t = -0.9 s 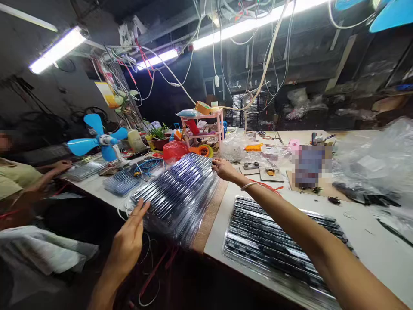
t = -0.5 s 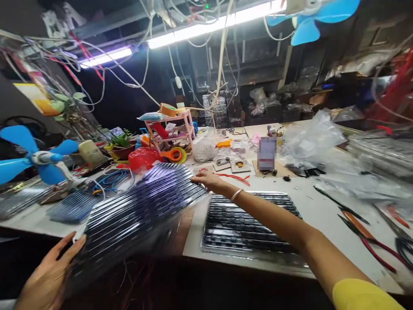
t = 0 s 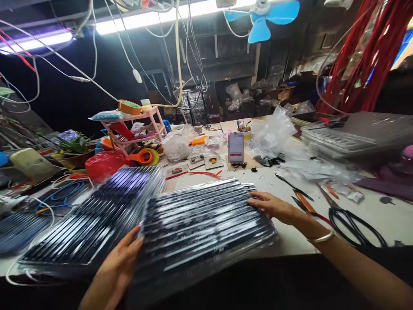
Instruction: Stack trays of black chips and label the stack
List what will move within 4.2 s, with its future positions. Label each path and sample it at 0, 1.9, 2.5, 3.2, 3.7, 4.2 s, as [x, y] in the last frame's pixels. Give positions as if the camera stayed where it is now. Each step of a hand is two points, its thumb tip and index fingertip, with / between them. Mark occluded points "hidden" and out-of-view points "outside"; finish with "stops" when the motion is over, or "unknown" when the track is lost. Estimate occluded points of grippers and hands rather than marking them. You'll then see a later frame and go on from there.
clear tray of black chips: [203, 232] [230, 215] [230, 213] [221, 215] stops
clear ribbed plastic tray lid: [203, 227] [114, 200] [123, 190] stops
left hand: [154, 234]/[152, 219] [148, 204]/[145, 191] [210, 223]/[208, 206] [177, 209]/[174, 206] [180, 210]/[176, 211] [180, 212]/[176, 210]
right hand: [246, 201]/[242, 202] [272, 200]/[268, 193] [270, 200]/[267, 196] [266, 197]/[263, 192] stops

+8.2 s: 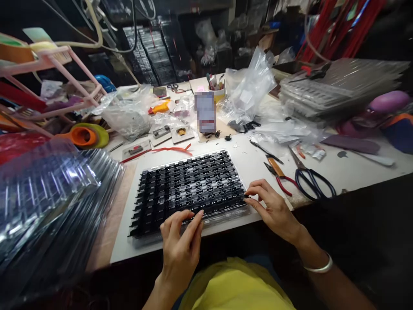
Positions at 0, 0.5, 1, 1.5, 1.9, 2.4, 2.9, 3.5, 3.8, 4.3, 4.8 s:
small black chip: [200, 213] [223, 229] [201, 229] [197, 231] [197, 232] [200, 240] [206, 239] [212, 238] stops
orange utility knife: [276, 167] [276, 167] [290, 166] [216, 239] [212, 240] [223, 249] [217, 269] [276, 201] [230, 241] [230, 239] [233, 233]
left hand: [197, 224]/[205, 211] [220, 231]/[222, 224] [199, 233]/[200, 218] [196, 233]/[197, 225] [196, 240]/[196, 229] [199, 246]/[202, 234] [211, 267]/[217, 255] [219, 246]/[215, 229] [222, 245]/[218, 230] stops
right hand: [251, 196]/[248, 195] [273, 178]/[270, 176] [284, 171]/[281, 171] [213, 245]/[206, 231] [207, 247]/[205, 239] [209, 271]/[204, 247] [217, 263]/[199, 252] [267, 204]/[263, 186] [233, 247]/[220, 236] [232, 243]/[219, 231] [237, 235]/[222, 223]

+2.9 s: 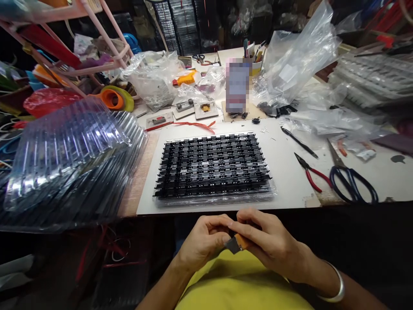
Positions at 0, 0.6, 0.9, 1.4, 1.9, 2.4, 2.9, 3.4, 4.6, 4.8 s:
small black chip: [227, 213] [234, 214] [237, 215] [238, 214] [236, 214] [238, 214] [238, 214] [239, 215] [233, 220] [223, 215]
orange utility knife: [241, 241] [310, 191] [254, 219] [253, 217] [258, 213] [258, 214] [257, 219] [258, 220] [293, 159] [296, 161]
left hand: [235, 237]/[239, 229] [240, 222]/[237, 205] [242, 222]/[240, 207] [240, 220]/[239, 207] [241, 221]/[240, 209] [240, 221]/[241, 210] [242, 219]/[241, 210] [244, 221]/[242, 208] [230, 212]/[234, 217] [223, 207]/[224, 210]
right hand: [241, 235]/[225, 223] [297, 193]/[296, 174] [255, 225]/[243, 213] [253, 222]/[242, 208] [261, 215]/[245, 202] [259, 216]/[244, 203] [259, 224]/[241, 208] [260, 224]/[242, 210] [288, 158]/[283, 151] [300, 173]/[300, 170]

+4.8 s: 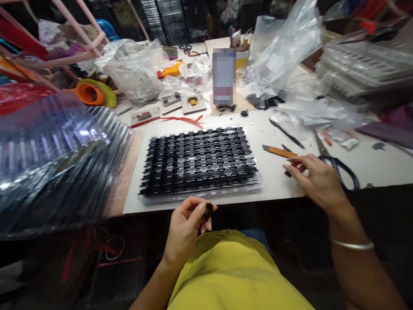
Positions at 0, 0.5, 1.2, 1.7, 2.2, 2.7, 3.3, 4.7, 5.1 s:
small black chip: [208, 210] [207, 210] [221, 209] [229, 209] [227, 205] [226, 206] [222, 209] [221, 211] [227, 211]
small black chip cover: [288, 172] [285, 176] [284, 176] [234, 209] [229, 204] hidden hidden hidden hidden
left hand: [208, 202]/[209, 206] [206, 200]/[207, 205] [221, 205]/[224, 202] [228, 205]/[229, 202] [231, 212]/[231, 197] [229, 214]/[229, 203] [229, 214]/[227, 204] [227, 214]/[225, 208] [233, 215]/[225, 210]
right hand: [285, 165]/[286, 161] [289, 178]/[284, 172] [283, 180]/[282, 175] [238, 215]/[234, 207] [238, 212]/[232, 202] [232, 206]/[231, 206] [231, 210]/[226, 215] [230, 212]/[225, 218] [231, 206]/[235, 212]

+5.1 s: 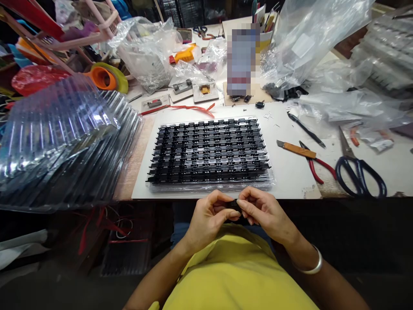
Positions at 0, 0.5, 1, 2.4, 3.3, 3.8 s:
small black chip: [234, 206] [232, 205] [234, 209] [233, 214] [235, 216] [231, 207]
left hand: [240, 211]/[231, 204] [240, 211]/[240, 202] [240, 213]/[242, 208] [228, 212]/[235, 219] [230, 220]/[239, 212] [229, 211]/[235, 202]
right hand: [239, 201]/[242, 207] [242, 207]/[240, 212] [244, 213]/[238, 217] [238, 216]/[234, 214] [238, 225]/[240, 224] [236, 206]/[238, 204]

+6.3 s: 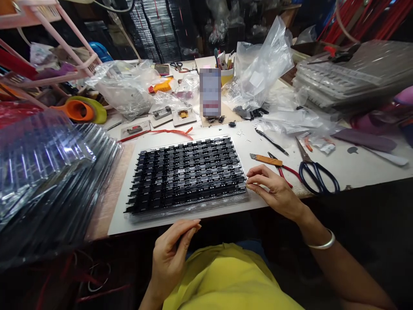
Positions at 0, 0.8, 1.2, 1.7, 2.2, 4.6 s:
clear tray of black chips: [187, 175] [194, 177] [185, 204] [185, 181] [183, 184] [183, 184]
clear ribbed plastic tray lid: [35, 159] [35, 159] [35, 159] [35, 159] [35, 159] [67, 184]
left hand: [193, 232]/[200, 224] [179, 229]/[179, 213] [147, 205]/[144, 187] [186, 145]/[181, 138] [110, 203]/[111, 188] [117, 202]/[117, 184]
right hand: [249, 186]/[246, 187] [223, 134]/[219, 133] [241, 210]/[232, 196] outside/[130, 268] [255, 177]/[252, 167] [92, 236]/[130, 212]

